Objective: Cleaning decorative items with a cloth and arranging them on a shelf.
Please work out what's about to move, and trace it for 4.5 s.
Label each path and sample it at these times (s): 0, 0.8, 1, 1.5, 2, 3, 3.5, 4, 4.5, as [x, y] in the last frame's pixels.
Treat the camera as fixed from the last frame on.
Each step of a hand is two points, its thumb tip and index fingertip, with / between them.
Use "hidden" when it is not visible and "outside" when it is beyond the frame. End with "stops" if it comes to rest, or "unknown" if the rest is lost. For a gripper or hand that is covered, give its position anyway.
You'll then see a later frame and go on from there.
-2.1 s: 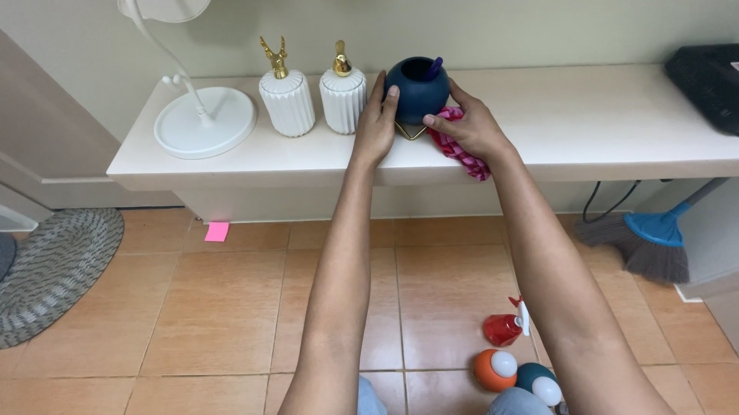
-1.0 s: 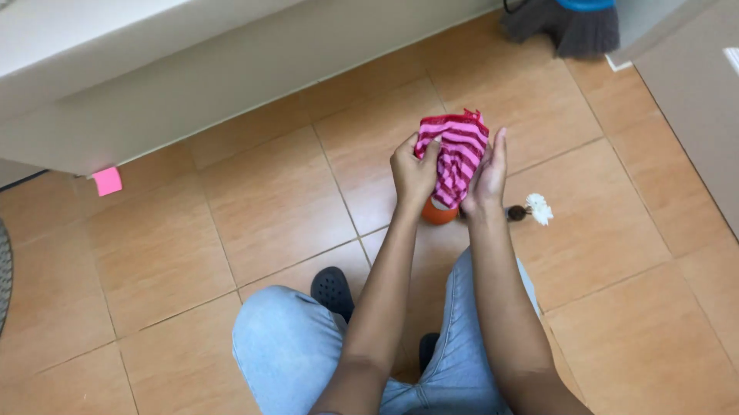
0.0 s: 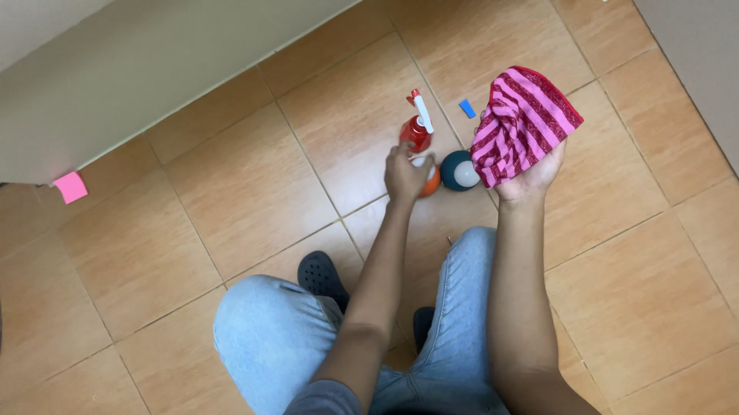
pink and red striped cloth: [522, 124] [492, 127] [492, 129] [511, 129] [508, 135] [504, 135] [494, 139] [484, 138] [402, 133]
round orange pot: [428, 181] [428, 181] [428, 181] [428, 181] [428, 181] [428, 181] [428, 181] [427, 190] [365, 149]
white light bulb: [421, 168] [381, 159] [369, 162] [379, 157] [394, 177] stops
white light bulb: [466, 174] [466, 174] [466, 174] [466, 174] [467, 182] [371, 158] [381, 168] stops
left hand: [433, 157]/[414, 148] [386, 147]/[363, 152] [383, 163]/[358, 155] [389, 164]/[371, 146] [473, 201]/[467, 163] [383, 159]/[360, 147] [405, 169]/[385, 156] [443, 210]/[431, 191] [373, 148]/[356, 140]
right hand: [566, 117]/[522, 92] [527, 110]/[490, 93] [526, 111]/[490, 94] [550, 112]/[511, 90] [545, 117]/[508, 96] [542, 116]/[507, 97] [528, 115]/[490, 98] [518, 117]/[482, 102] [380, 150]/[398, 115]

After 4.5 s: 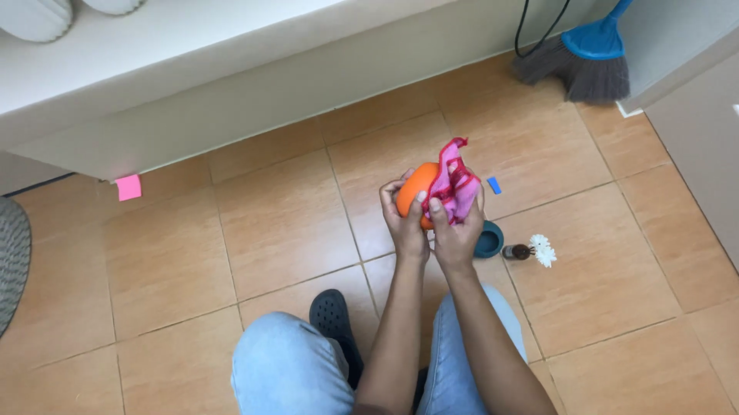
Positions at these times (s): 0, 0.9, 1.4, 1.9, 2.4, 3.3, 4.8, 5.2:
pink and red striped cloth: [453, 184] [424, 241] [421, 252] [436, 212] [471, 186] [327, 173] [356, 140] [357, 130]
round orange pot: [418, 193] [388, 237] [387, 235] [387, 234] [379, 243] stops
gold wire stand: hidden [441, 228] [445, 235] [415, 225] [412, 197] [304, 183] [321, 151] [348, 187]
left hand: [421, 193]/[405, 182] [410, 241]/[387, 239] [408, 244]/[393, 241] [401, 224]/[388, 226] [405, 185]/[422, 194] [299, 162]/[301, 169] [297, 126]/[308, 149] [346, 148]/[338, 177]
right hand: [431, 196]/[452, 168] [418, 244]/[423, 252] [416, 257]/[422, 261] [431, 216]/[436, 218] [462, 194]/[455, 174] [331, 164]/[344, 157] [348, 134]/[346, 121] [349, 150]/[351, 142]

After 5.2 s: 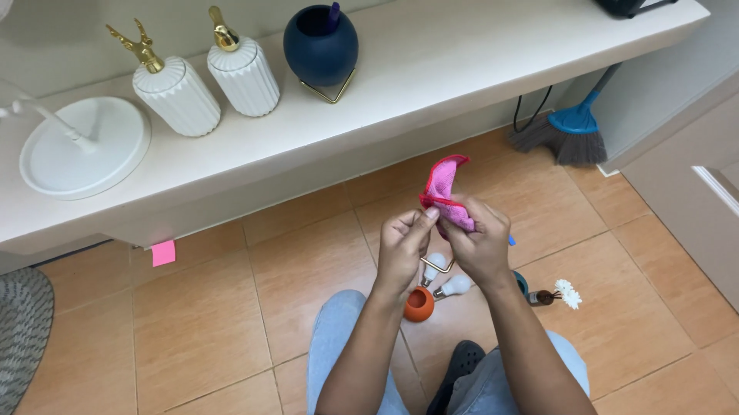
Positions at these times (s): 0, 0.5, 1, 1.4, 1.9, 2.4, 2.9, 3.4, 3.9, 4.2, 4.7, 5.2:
pink and red striped cloth: [447, 196] [459, 216] [451, 195] [451, 203] [437, 198] [446, 189] [449, 202] [436, 203] [443, 193] [439, 195] [455, 197] [450, 188]
gold wire stand: [436, 248] [440, 237] [436, 242] [430, 213] [411, 201] [422, 223] [429, 226] [407, 205] [430, 222] [402, 204] [441, 219] [420, 149]
left hand: [432, 212]/[426, 238] [413, 200]/[423, 215] [443, 203]/[437, 224] [401, 194]/[403, 215] [385, 195]/[400, 211] [394, 200]/[404, 227] [438, 214]/[416, 232] [368, 186]/[385, 214] [425, 189]/[416, 220] [364, 178]/[375, 213] [425, 192]/[431, 216] [387, 151]/[406, 177]
right hand: [438, 214]/[441, 206] [453, 213]/[449, 215] [449, 207]/[444, 199] [460, 193]/[448, 188] [457, 192]/[435, 180] [428, 203]/[437, 192] [443, 197]/[435, 206] [435, 205]/[433, 190] [432, 203]/[429, 190] [422, 203]/[427, 196] [437, 194]/[442, 202] [448, 180]/[446, 172]

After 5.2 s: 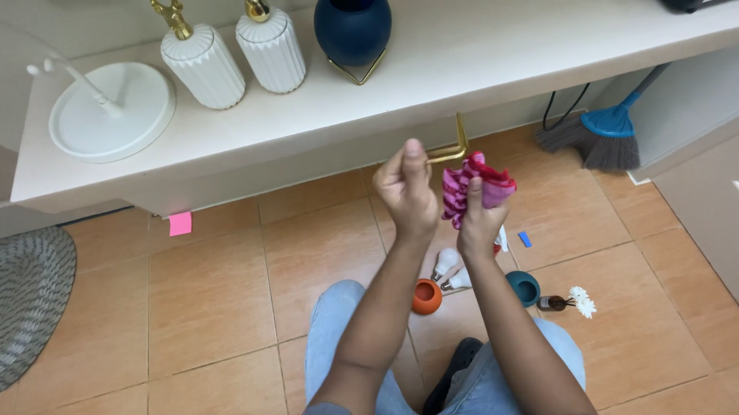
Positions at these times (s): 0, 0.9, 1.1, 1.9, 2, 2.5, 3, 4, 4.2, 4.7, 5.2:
pink and red striped cloth: [473, 187] [463, 108] [472, 97] [468, 89] [468, 88] [467, 87] [466, 85] [520, 204] [508, 201] [447, 209] [465, 200]
round orange pot: [426, 296] [426, 296] [426, 296] [426, 296] [426, 296] [426, 296] [426, 296] [425, 298] [424, 289] [450, 254] [429, 218]
gold wire stand: [447, 144] [448, 49] [446, 43] [424, 29] [423, 28] [423, 29] [425, 31] [433, 57] stops
left hand: [413, 144]/[430, 172] [439, 65]/[431, 31] [428, 53]/[422, 41] [432, 80]/[419, 59] [431, 78]/[417, 55] [428, 77]/[410, 53] [424, 77]/[404, 54] [432, 319]/[423, 303] [432, 306]/[418, 289] [438, 251]/[446, 225] [398, 217]/[426, 209]
right hand: [472, 179]/[471, 170] [452, 99]/[470, 59] [470, 63]/[470, 32] [446, 55]/[461, 40] [445, 56]/[459, 36] [444, 58]/[459, 38] [447, 51]/[462, 27] [572, 207]/[534, 182] [562, 202]/[524, 181] [458, 220]/[451, 211] [427, 223]/[440, 198]

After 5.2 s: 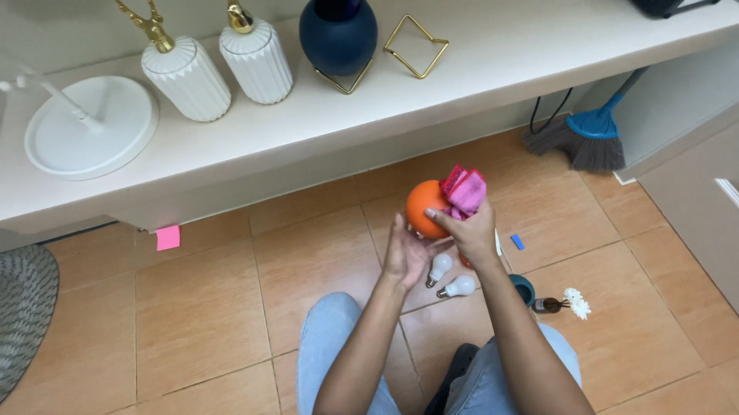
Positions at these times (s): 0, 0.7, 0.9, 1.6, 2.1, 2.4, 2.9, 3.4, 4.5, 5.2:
pink and red striped cloth: [464, 191] [422, 211] [424, 202] [429, 227] [432, 244] [435, 245] [440, 248] [429, 215] [446, 211] [464, 194]
round orange pot: [430, 209] [392, 204] [394, 205] [405, 215] [402, 222] [407, 223] [409, 225] [400, 211] [429, 243] [419, 207]
left hand: [397, 211]/[424, 203] [383, 206]/[385, 185] [383, 207]/[390, 184] [412, 227]/[394, 183] [405, 244]/[393, 184] [409, 241]/[403, 189] [414, 245]/[406, 191] [391, 224]/[392, 182] [437, 257]/[427, 202] [411, 210]/[397, 183]
right hand: [426, 216]/[438, 190] [422, 223]/[415, 198] [423, 213]/[427, 193] [416, 264]/[414, 242] [425, 273]/[409, 246] [429, 258]/[423, 242] [423, 268]/[418, 250] [434, 218]/[427, 213] [435, 197]/[426, 193] [448, 190]/[450, 179]

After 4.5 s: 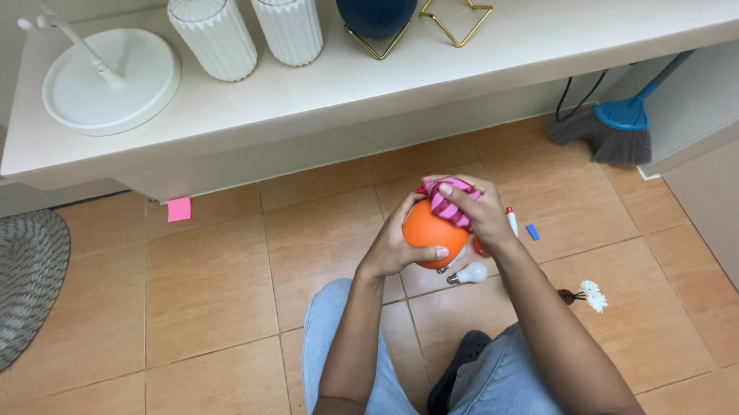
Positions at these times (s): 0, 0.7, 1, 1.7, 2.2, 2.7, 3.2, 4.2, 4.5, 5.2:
pink and red striped cloth: [453, 201] [472, 184] [480, 192] [481, 192] [449, 193] [435, 173] [433, 171] [459, 195] [469, 216] [409, 188]
round orange pot: [434, 233] [426, 195] [413, 191] [423, 227] [406, 226] [410, 222] [415, 217] [423, 231] [428, 244] [443, 236]
left hand: [442, 247]/[433, 191] [417, 198]/[402, 169] [397, 197]/[392, 166] [393, 219]/[427, 185] [378, 225]/[418, 193] [387, 225]/[409, 186] [402, 224]/[411, 183] [408, 234]/[429, 201] [410, 245]/[434, 209] [412, 236]/[443, 196]
right hand: [442, 186]/[432, 181] [456, 179]/[458, 167] [501, 186]/[483, 151] [506, 155]/[496, 155] [479, 169]/[489, 166] [490, 158]/[498, 163] [461, 169]/[465, 170] [467, 181]/[463, 165] [461, 208]/[447, 190] [459, 179]/[438, 187]

